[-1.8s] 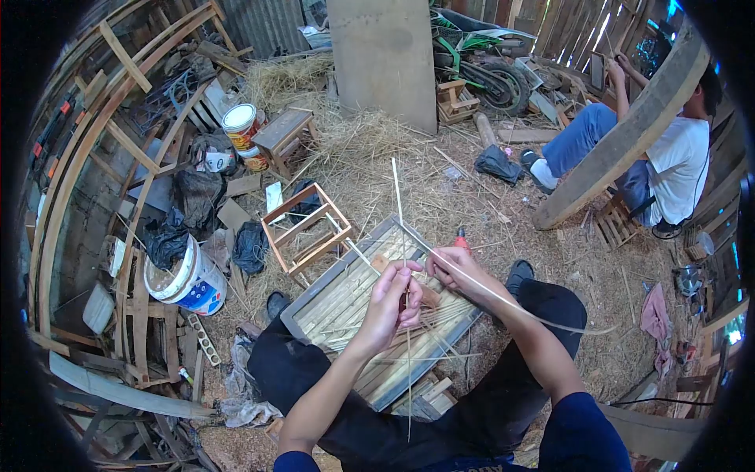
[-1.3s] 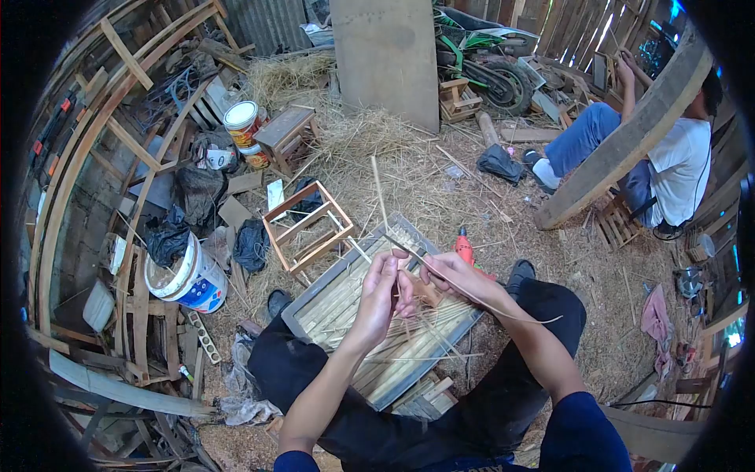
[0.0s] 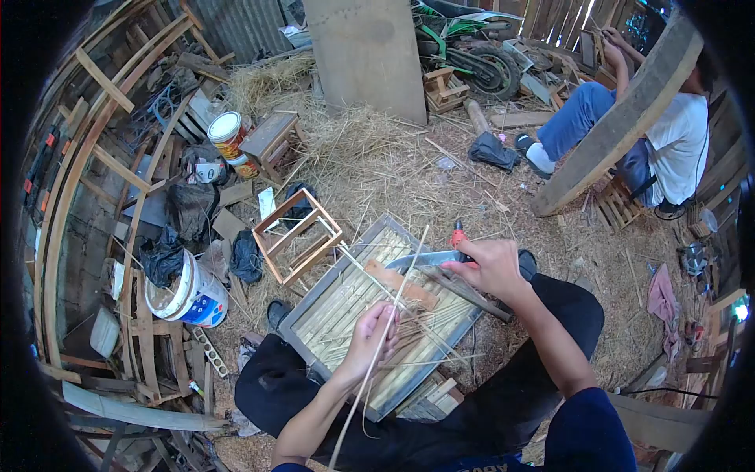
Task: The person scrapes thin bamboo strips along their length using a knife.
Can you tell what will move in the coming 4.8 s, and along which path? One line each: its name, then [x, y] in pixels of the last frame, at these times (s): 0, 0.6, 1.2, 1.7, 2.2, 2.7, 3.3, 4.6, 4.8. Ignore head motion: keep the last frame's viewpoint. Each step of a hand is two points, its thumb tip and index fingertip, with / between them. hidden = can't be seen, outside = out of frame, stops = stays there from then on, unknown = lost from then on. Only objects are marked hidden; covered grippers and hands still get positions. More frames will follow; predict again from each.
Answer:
knife with black handle: [434, 257] [419, 265] [404, 253] [391, 268] [394, 291] [390, 304] [407, 297] [474, 208] [409, 290]
long thin bamboo strip: [387, 328] [399, 281] [383, 296] [403, 296] [410, 328] [406, 334] [407, 338] [420, 314] [402, 311]
left hand: [392, 305]/[397, 319] [393, 305]/[402, 311] [382, 279]/[395, 278] [390, 283]/[399, 279] [398, 312]/[405, 312] [399, 311]/[407, 317] [405, 309]/[415, 319] [416, 320]/[420, 323] [402, 315]/[408, 316]
right hand: [444, 268]/[465, 258] [435, 264]/[446, 293] [422, 260]/[429, 285] [409, 281]/[420, 269] [408, 298]/[429, 284] [407, 309]/[429, 289] [422, 302]/[441, 283] [457, 238]/[451, 241] [400, 306]/[400, 303]

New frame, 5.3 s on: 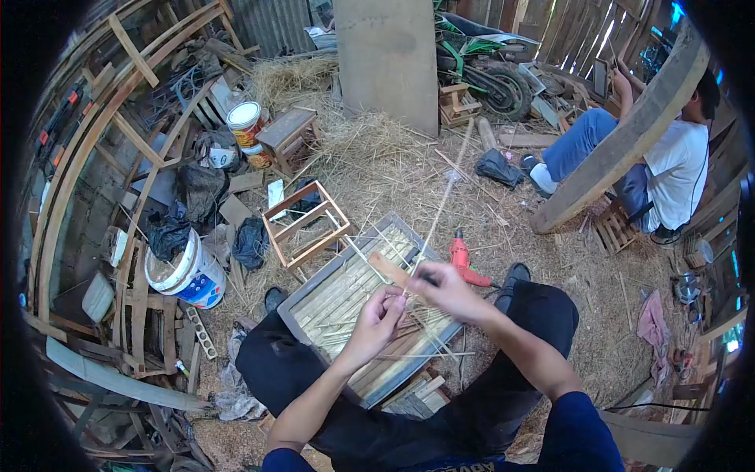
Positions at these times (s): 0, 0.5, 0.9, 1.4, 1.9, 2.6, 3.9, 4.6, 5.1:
knife with black handle: [419, 271] [443, 223] [424, 268] [380, 301] [386, 295] [473, 212] [381, 314] [466, 218] [394, 294]
long thin bamboo strip: [425, 245] [444, 201] [433, 206] [433, 200] [437, 199] [440, 222] [439, 204] [445, 218] [414, 205]
left hand: [404, 299]/[407, 298] [416, 310]/[420, 309] [403, 300]/[409, 294] [392, 304]/[395, 300] [391, 306]/[396, 306] [390, 321]/[394, 318] [396, 311]/[398, 304] [393, 321]/[400, 327] [384, 304]/[390, 311]
right hand: [409, 284]/[410, 284] [430, 252]/[430, 254] [410, 280]/[410, 277] [399, 311]/[393, 289] [407, 304]/[401, 276] [481, 227]/[484, 210] [404, 318]/[407, 300] [470, 235]/[477, 226] [412, 299]/[418, 281]

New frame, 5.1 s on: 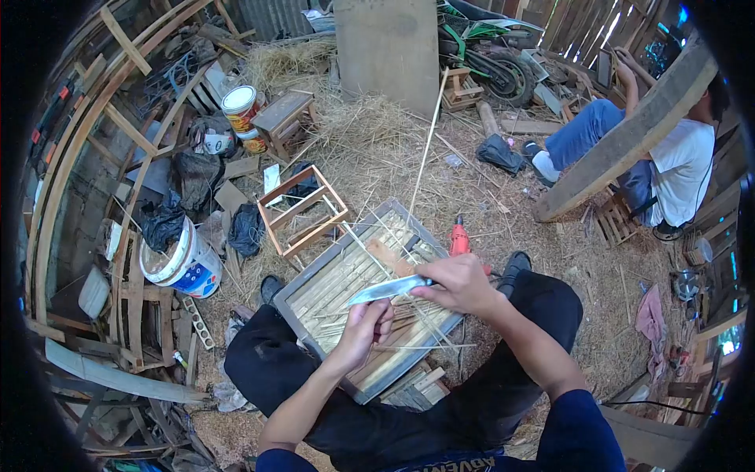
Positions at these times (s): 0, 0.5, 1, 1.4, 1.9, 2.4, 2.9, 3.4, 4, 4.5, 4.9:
knife with black handle: [395, 288] [369, 294] [375, 295] [390, 296] [416, 263] [435, 236] [401, 255] [380, 286] [432, 236] [432, 236] [401, 261]
long thin bamboo strip: [416, 192] [413, 191] [420, 197] [433, 199] [418, 202] [409, 209] [368, 230] [404, 233] [406, 245] [395, 281] [378, 301]
left hand: [384, 297]/[391, 304] [381, 291]/[387, 291] [392, 293]/[393, 290] [396, 296]/[399, 296] [387, 293]/[392, 297] [383, 300]/[397, 303] [368, 273]/[378, 275] [393, 293]/[397, 298] [385, 302]/[390, 302] [385, 286]/[407, 283] [371, 273]/[391, 276]
right hand: [414, 293]/[421, 274] [390, 300]/[397, 281] [399, 299]/[404, 285] [414, 299]/[421, 281] [436, 269]/[446, 255] [451, 247]/[463, 235] [423, 265]/[433, 251] [404, 293]/[409, 274] [450, 246]/[460, 232] [451, 245]/[459, 234] [423, 270]/[432, 255]

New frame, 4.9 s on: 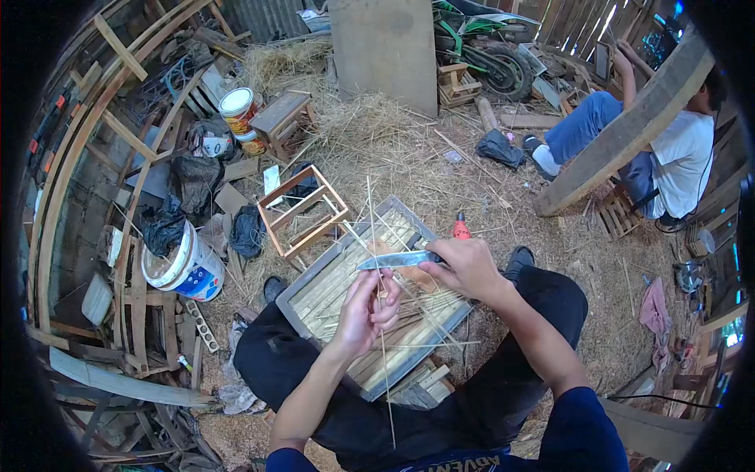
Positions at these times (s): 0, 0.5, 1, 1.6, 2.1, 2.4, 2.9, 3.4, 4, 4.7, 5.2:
knife with black handle: [402, 260] [386, 284] [443, 223] [439, 235] [486, 182] [417, 285] [432, 243] [440, 224] [384, 291] [389, 306] [392, 305]
long thin bamboo strip: [380, 301] [386, 330] [392, 300] [371, 317] [433, 274] [430, 245] [472, 205] [465, 201] [410, 178] [433, 160] [440, 158]
left hand: [372, 273]/[392, 275] [396, 290]/[403, 304] [392, 303]/[400, 314] [372, 301]/[384, 306] [420, 299]/[429, 305] [408, 296]/[418, 300] [406, 293]/[413, 298] [402, 299]/[412, 307] [390, 293]/[396, 292] [396, 306]/[400, 305] [394, 307]/[404, 310]
right hand: [424, 268]/[433, 253] [410, 289]/[416, 270] [461, 233]/[471, 224] [457, 248]/[465, 242] [468, 202]/[466, 206] [409, 293]/[405, 288] [426, 266]/[424, 264] [431, 248]/[428, 249] [402, 300]/[414, 294] [407, 310]/[421, 293] [410, 307]/[425, 288]

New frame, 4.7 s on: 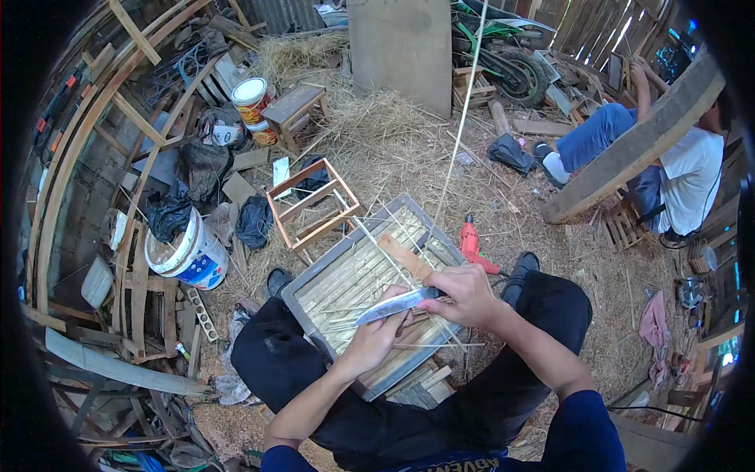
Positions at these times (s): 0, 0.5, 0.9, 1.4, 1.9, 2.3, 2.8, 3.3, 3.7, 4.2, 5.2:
knife with black handle: [401, 303] [404, 302] [470, 225] [400, 295] [399, 284] [393, 285] [393, 298] [414, 285] [485, 207] [408, 301] [480, 206]
long thin bamboo strip: [453, 159] [460, 158] [453, 190] [419, 202] [390, 184] [439, 185] [441, 179] [442, 193] [464, 216] [422, 172] [455, 193]
left hand: [409, 304]/[412, 303] [407, 304]/[416, 308] [413, 325]/[424, 329] [405, 303]/[412, 310] [392, 296]/[396, 299] [394, 287]/[396, 281] [407, 298]/[408, 291] [414, 303]/[419, 304] [408, 320]/[414, 321] [402, 301]/[407, 296] [409, 317]/[414, 316]
right hand: [419, 308]/[433, 291] [423, 305]/[438, 287] [479, 238]/[490, 235] [422, 301]/[432, 288] [419, 292]/[429, 274] [411, 292]/[421, 275] [414, 303]/[420, 285] [439, 288]/[439, 265] [495, 222]/[501, 208] [428, 305]/[433, 288] [488, 221]/[496, 213]

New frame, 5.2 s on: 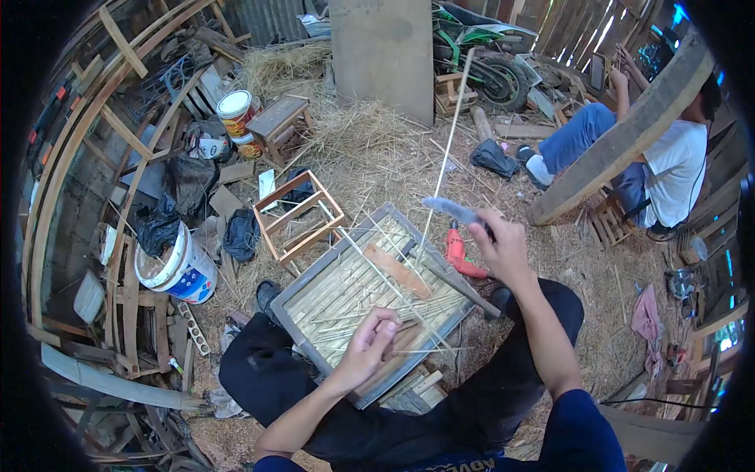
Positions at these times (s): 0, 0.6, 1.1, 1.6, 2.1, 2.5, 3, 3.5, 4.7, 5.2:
knife with black handle: [460, 212] [386, 306] [387, 308] [407, 270] [434, 246] [414, 264] [384, 308] [387, 299] [377, 306] [395, 281]
long thin bamboo strip: [435, 201] [402, 166] [441, 171] [410, 190] [428, 185] [420, 188] [434, 183] [422, 195] [436, 198] [405, 200]
left hand: [395, 324]/[400, 322] [392, 304]/[393, 298] [396, 310]/[397, 303] [387, 307]/[390, 301] [388, 312]/[395, 310] [388, 300]/[397, 298] [394, 301]/[399, 301] [387, 306]/[395, 309] [384, 308]/[390, 303] [374, 300]/[379, 301]
right hand: [469, 227]/[477, 219] [403, 309]/[412, 291] [408, 312]/[416, 294] [425, 279]/[435, 266] [447, 256]/[456, 249] [431, 274]/[441, 262] [403, 315]/[414, 298] [409, 301]/[421, 287] [397, 314]/[410, 300] [415, 287]/[430, 276]

